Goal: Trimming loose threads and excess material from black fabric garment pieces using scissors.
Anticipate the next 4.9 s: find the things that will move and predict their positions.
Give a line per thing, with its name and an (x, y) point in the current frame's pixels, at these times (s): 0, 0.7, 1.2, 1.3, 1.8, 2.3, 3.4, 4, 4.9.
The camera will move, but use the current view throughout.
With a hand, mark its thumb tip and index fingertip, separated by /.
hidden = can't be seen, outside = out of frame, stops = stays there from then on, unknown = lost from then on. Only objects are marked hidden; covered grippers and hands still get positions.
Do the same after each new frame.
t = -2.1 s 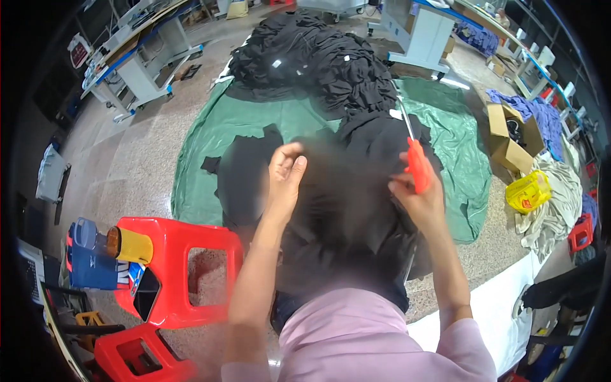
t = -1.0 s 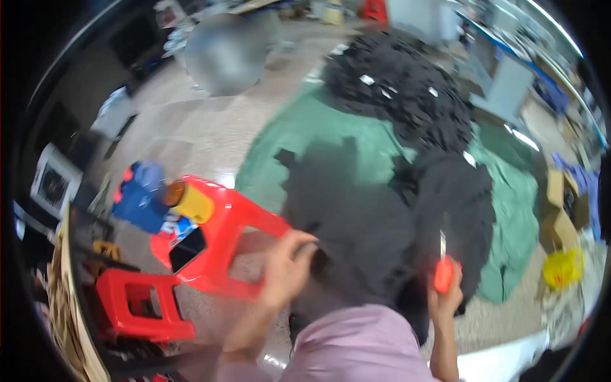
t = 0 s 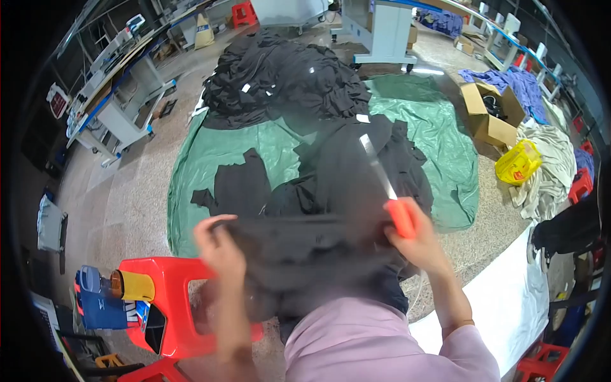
red-handled thread trimming tool: (398, 212) (369, 258) (351, 283) (349, 281) (347, 282) (365, 277) (368, 290) (366, 292) (381, 298)
black garment: (310, 253) (306, 240) (300, 237) (300, 238) (301, 238) (305, 241) (313, 256) (312, 257) (316, 260)
left hand: (218, 226)/(221, 219) (286, 237)/(287, 236) (287, 241)/(291, 245) (287, 242)/(292, 246) (287, 242)/(293, 242) (296, 239)/(299, 246) (307, 242)/(306, 244) (308, 243)/(306, 242) (326, 242)/(319, 249)
right hand: (389, 230)/(390, 206) (361, 275)/(368, 246) (350, 297)/(358, 277) (349, 295)/(359, 279) (346, 293)/(359, 283) (355, 289)/(366, 275) (369, 302)/(377, 292) (368, 303)/(377, 297) (377, 308)/(389, 301)

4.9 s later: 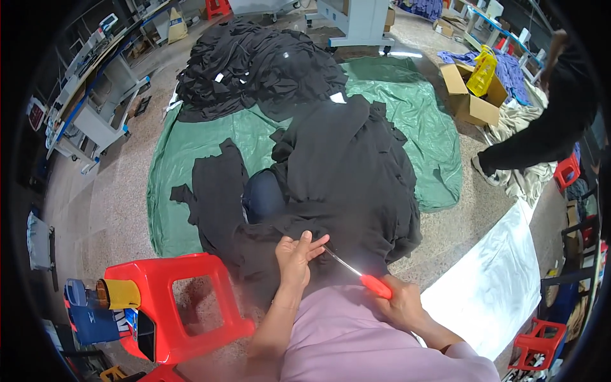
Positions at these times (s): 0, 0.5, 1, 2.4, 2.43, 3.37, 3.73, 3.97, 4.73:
red-handled thread trimming tool: (371, 284) (359, 273) (362, 271) (393, 284) (401, 278) (411, 223) (388, 235) (355, 249) (487, 96)
black garment: (301, 248) (264, 264) (271, 268) (295, 267) (294, 267) (121, 135) (229, 188) stops
black garment: (336, 160) (336, 160) (336, 160) (336, 160) (336, 160) (336, 160) (336, 160) (343, 182) (328, 121)
left hand: (310, 229)/(304, 236) (230, 264)/(233, 262) (340, 270)/(341, 277) (343, 287)/(342, 268) (346, 285)/(343, 263) (37, 145)/(42, 153) (233, 254)/(225, 247) (313, 279)/(303, 269) (134, 20)/(147, 11)
right hand: (368, 295)/(380, 287) (351, 285)/(357, 265) (339, 293)/(350, 259) (398, 295)/(409, 283) (401, 289)/(410, 277) (397, 231)/(403, 219) (384, 244)/(388, 226) (354, 258)/(363, 227) (452, 123)/(465, 84)

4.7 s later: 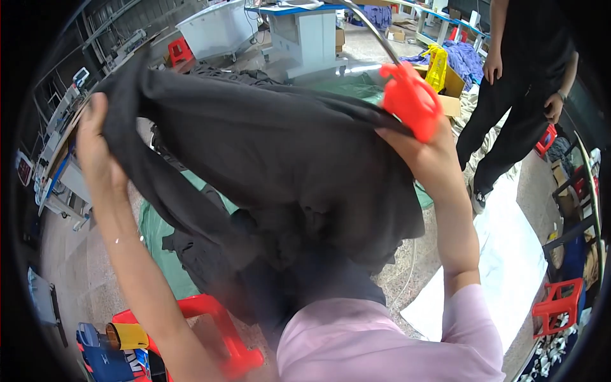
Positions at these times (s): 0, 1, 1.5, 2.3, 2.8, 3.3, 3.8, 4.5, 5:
red-handled thread trimming tool: (409, 95) (381, 216) (373, 271) (359, 280) (355, 282) (352, 282) (369, 273) (366, 268) (361, 268)
black garment: (277, 158) (297, 210) (302, 212) (302, 211) (301, 211) (303, 208) stops
left hand: (101, 96)/(110, 86) (317, 236)/(313, 225) (312, 244)/(315, 244) (305, 236)/(315, 238) (300, 236)/(307, 239) (297, 237)/(304, 239) (303, 218)/(311, 220) (308, 214)/(315, 218) (307, 218)/(314, 223)
right hand: (379, 132)/(386, 92) (367, 221)/(371, 212) (362, 279)/(368, 266) (354, 293)/(363, 279) (351, 293)/(358, 284) (348, 292)/(358, 285) (358, 281)/(365, 270) (356, 276)/(364, 267) (353, 276)/(365, 272)

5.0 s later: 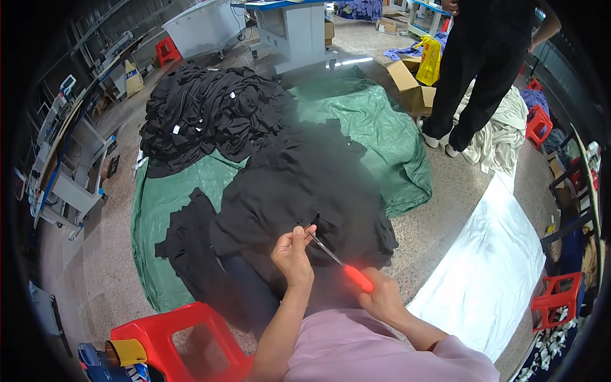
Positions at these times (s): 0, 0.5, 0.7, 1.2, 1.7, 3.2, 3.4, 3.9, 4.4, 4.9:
red-handled thread trimming tool: (355, 276) (372, 268) (369, 269) (379, 257) (335, 240) (375, 305) (366, 311) (383, 300) (372, 301) (415, 262)
black garment: (291, 215) (294, 206) (296, 207) (292, 216) (294, 236) (290, 267) (290, 270) (291, 264) (293, 261) (272, 272)
left hand: (297, 227)/(304, 231) (302, 203)/(311, 211) (306, 209)/(311, 213) (278, 249)/(287, 236) (282, 260)/(273, 243) (303, 288)/(303, 283) (298, 287)/(298, 283) (321, 274)/(309, 262) (311, 269)/(310, 265) (361, 276)/(365, 264)
right hand: (347, 284)/(359, 280) (361, 277)/(369, 267) (360, 277)/(368, 267) (369, 261)/(374, 243) (338, 246)/(340, 225) (376, 314)/(380, 299) (369, 322)/(378, 309) (379, 312)/(386, 300) (377, 312)/(382, 301) (403, 268)/(404, 259)

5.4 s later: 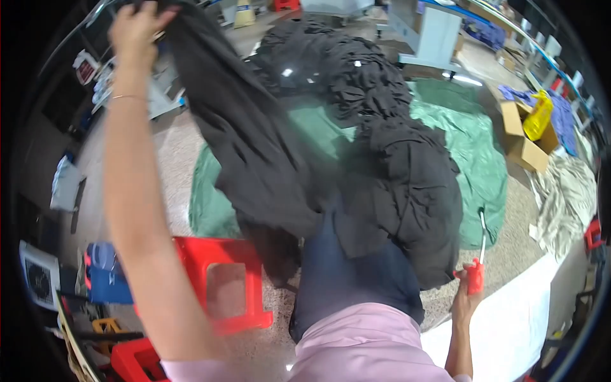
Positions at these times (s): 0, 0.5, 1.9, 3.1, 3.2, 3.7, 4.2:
red-handled thread trimming tool: (475, 274) (460, 246) (491, 162) (473, 251) (494, 259) (456, 196) (414, 262)
black garment: (248, 134) (230, 168) hidden (264, 180) stops
black garment: (406, 191) (406, 191) (387, 195) (385, 229) (389, 240) (374, 226) (366, 229)
left hand: (153, 6)/(150, 7) (200, 220)/(191, 214) (322, 120)/(334, 100) (374, 245)/(380, 223) (366, 247)/(380, 231) (321, 197)/(317, 185) (358, 231)/(364, 218)
right hand: (464, 272)/(466, 264) (448, 252)/(463, 236) (479, 176)/(479, 159) (437, 269)/(453, 240) (455, 274)/(475, 243) (445, 207)/(455, 197) (405, 270)/(415, 253)

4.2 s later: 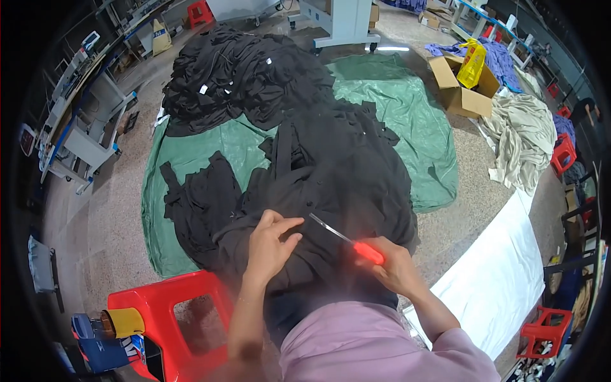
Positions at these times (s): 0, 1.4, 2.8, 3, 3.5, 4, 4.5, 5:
red-handled thread trimming tool: (365, 250) (367, 241) (386, 234) (374, 270) (376, 265) (386, 270) (385, 265) (395, 270)
black garment: (305, 229) (316, 231) (296, 238) (299, 234) (299, 236) (299, 238) (298, 238) (307, 230)
left hand: (296, 235)/(298, 220) (300, 210)/(300, 204) (357, 259)/(349, 226) (354, 257)/(344, 225) (355, 259)/(345, 227) (353, 262)/(345, 231) (351, 261)/(343, 231) (331, 232)/(325, 222)
right hand: (357, 262)/(363, 241) (375, 258)/(379, 241) (383, 236)/(393, 224) (380, 281)/(387, 271) (377, 274)/(389, 264) (386, 280)/(402, 273) (387, 275)/(401, 269) (387, 278)/(397, 271)

